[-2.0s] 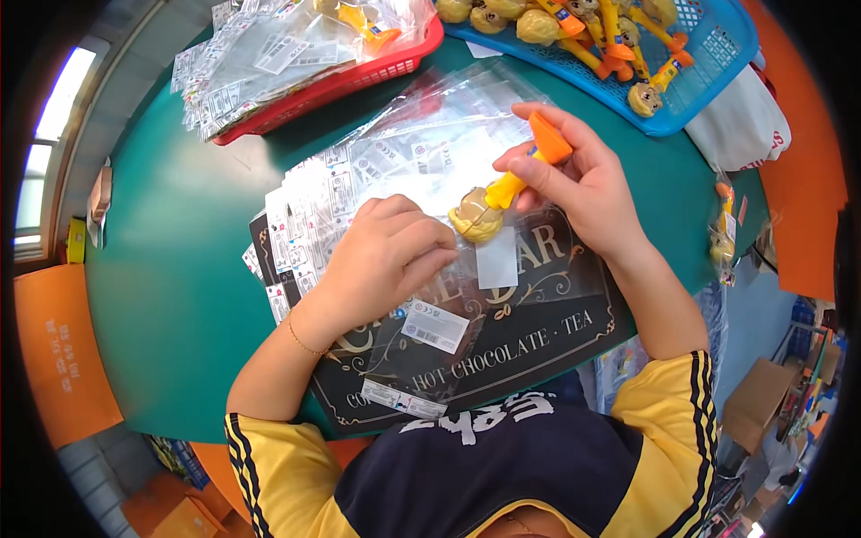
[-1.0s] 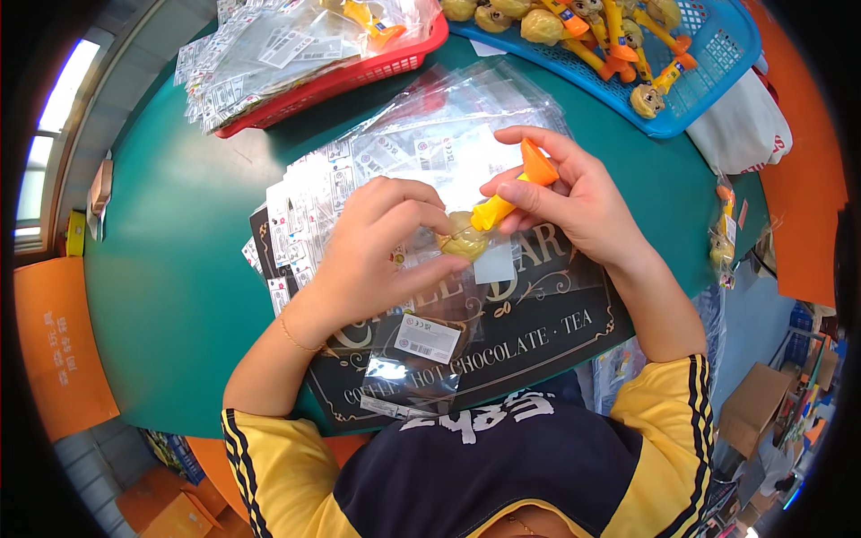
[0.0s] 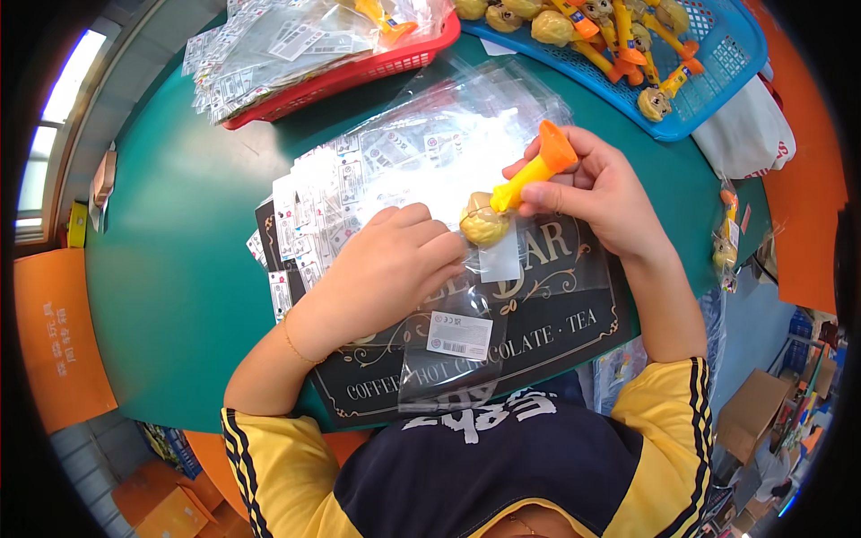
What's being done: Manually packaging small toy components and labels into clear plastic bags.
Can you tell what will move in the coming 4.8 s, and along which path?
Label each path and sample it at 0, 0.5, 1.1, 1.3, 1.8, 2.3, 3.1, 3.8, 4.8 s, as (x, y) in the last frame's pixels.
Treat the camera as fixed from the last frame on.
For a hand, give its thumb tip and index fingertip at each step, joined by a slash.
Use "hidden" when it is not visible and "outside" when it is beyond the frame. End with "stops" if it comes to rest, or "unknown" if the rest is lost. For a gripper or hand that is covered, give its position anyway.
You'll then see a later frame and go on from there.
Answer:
yellow doll-head toy with orange base: (515, 188) (512, 200) (510, 208) (510, 208) (507, 214) (507, 200) (506, 201) (489, 239) (474, 240)
clear plastic bag with barcode label: (457, 331) (468, 331) (473, 333) (470, 333) (470, 329) (466, 309) (485, 335) (469, 334) (471, 324)
left hand: (457, 274)/(452, 260) (470, 270)/(469, 251) (461, 282)/(458, 250) (454, 281)/(456, 256) (469, 266)/(471, 253) (466, 236)/(435, 198) (450, 206)/(484, 210) (454, 225)/(481, 217) (448, 210)/(475, 202)
right hand: (534, 187)/(527, 149) (526, 199)/(514, 158) (521, 210)/(509, 172) (520, 208)/(508, 169) (523, 189)/(508, 151) (536, 168)/(521, 130) (531, 176)/(523, 124) (499, 235)/(493, 165) (492, 248)/(483, 203)

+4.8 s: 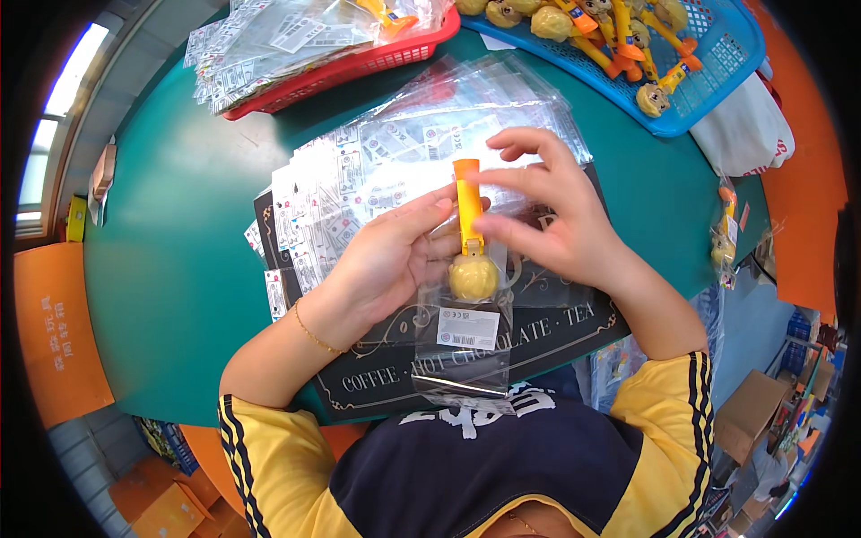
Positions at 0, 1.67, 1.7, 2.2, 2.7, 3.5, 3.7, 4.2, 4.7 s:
yellow doll-head toy with orange base: (471, 230) (484, 321) (487, 319) (494, 303) (482, 294) (473, 308) (456, 302) stops
clear plastic bag with barcode label: (467, 315) (479, 331) (482, 327) (489, 306) (475, 300) (462, 314) (449, 310) stops
left hand: (445, 200)/(472, 193) (441, 191)/(464, 177) (440, 189)/(464, 175) (451, 191)/(455, 170) (464, 219)/(471, 221) (473, 249)/(468, 218) (471, 246)/(466, 220) (460, 237)/(459, 209) (454, 223)/(452, 187)
right hand: (488, 237)/(479, 192) (495, 268)/(492, 257) (492, 264)/(487, 251) (490, 233)/(477, 208) (499, 215)/(484, 188) (539, 274)/(504, 237) (521, 274)/(498, 222) (522, 255)/(503, 204) (501, 211)/(488, 174)

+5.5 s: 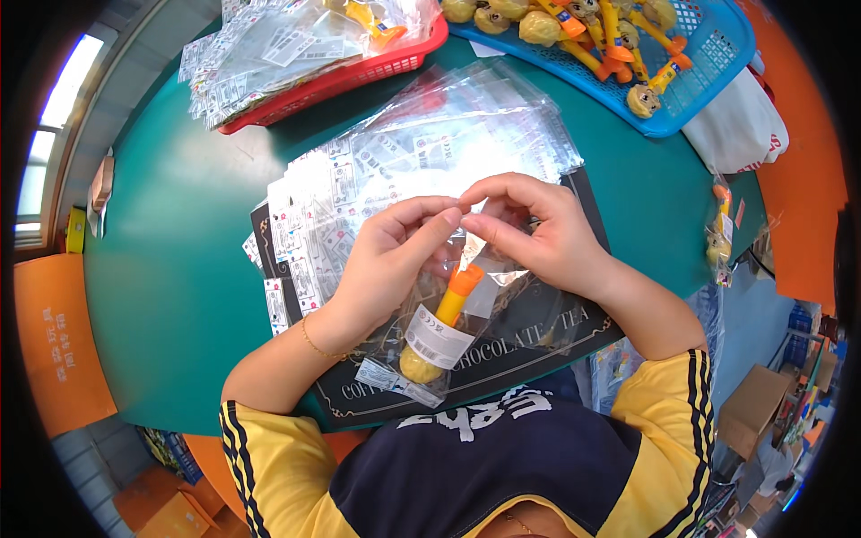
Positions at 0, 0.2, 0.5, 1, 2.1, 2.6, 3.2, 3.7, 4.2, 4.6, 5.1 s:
yellow doll-head toy with orange base: (443, 321) (443, 320) (447, 325) (492, 281) (468, 271) (473, 277) (465, 267) (476, 266) (469, 258) (473, 270) (476, 267)
clear plastic bag with barcode label: (439, 321) (441, 322) (443, 328) (489, 294) (469, 287) (473, 293) (468, 278) (479, 280) (472, 272) (476, 281) (478, 280)
thin clear adhesive backing strip: hidden (466, 216) (475, 235) (583, 122) hidden hidden hidden hidden hidden hidden hidden
left hand: (451, 220)/(461, 205) (453, 226)/(461, 214) (457, 237)/(464, 226) (433, 209)/(441, 201) (392, 182)/(405, 176) (397, 189)/(411, 181) (408, 189)/(414, 171) (431, 209)/(437, 201) (416, 199)/(422, 198) (435, 210)/(436, 195) (419, 195)/(425, 190)
right hand: (477, 229)/(472, 209) (483, 223)/(476, 200) (496, 232)/(487, 213) (616, 109)/(613, 99) (603, 370)/(605, 366) (543, 232)/(540, 226) (499, 192)/(500, 195) (502, 187)/(501, 187) (495, 192)/(498, 194) stops

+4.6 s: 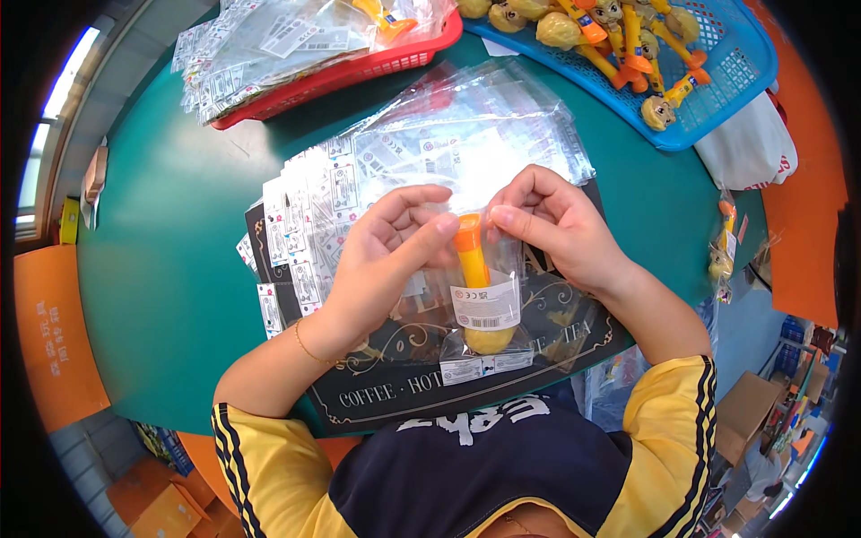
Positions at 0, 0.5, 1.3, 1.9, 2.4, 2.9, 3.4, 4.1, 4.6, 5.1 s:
left hand: (443, 220)/(443, 202) (426, 204)/(433, 197) (426, 210)/(434, 207) (426, 219)/(439, 192) (439, 224)/(438, 218) (431, 218)/(432, 200) (424, 215)/(433, 198) (422, 220)/(413, 223) (422, 230)/(416, 231) (418, 214)/(410, 216)
right hand: (504, 214)/(510, 214) (506, 208)/(514, 211) (511, 202)/(519, 204) (503, 212)/(490, 203) (500, 219)/(488, 209) (502, 209)/(493, 196) (514, 207)/(491, 196) (526, 223)/(506, 218) (542, 234)/(537, 246) (544, 234)/(524, 249)

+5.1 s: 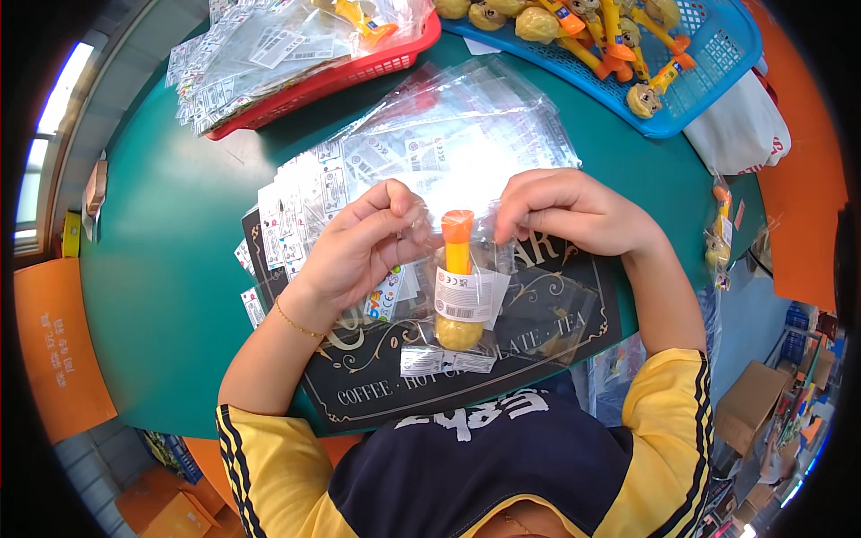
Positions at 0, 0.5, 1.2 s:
yellow doll-head toy with orange base: (459, 280) (463, 276) (483, 262)
clear plastic bag with barcode label: (463, 289) (467, 286) (484, 274)
left hand: (405, 212)/(397, 214) (405, 217)/(399, 214) (437, 249)/(441, 235)
right hand: (530, 226)/(510, 242) (546, 194)/(537, 174) (508, 234)/(495, 188)

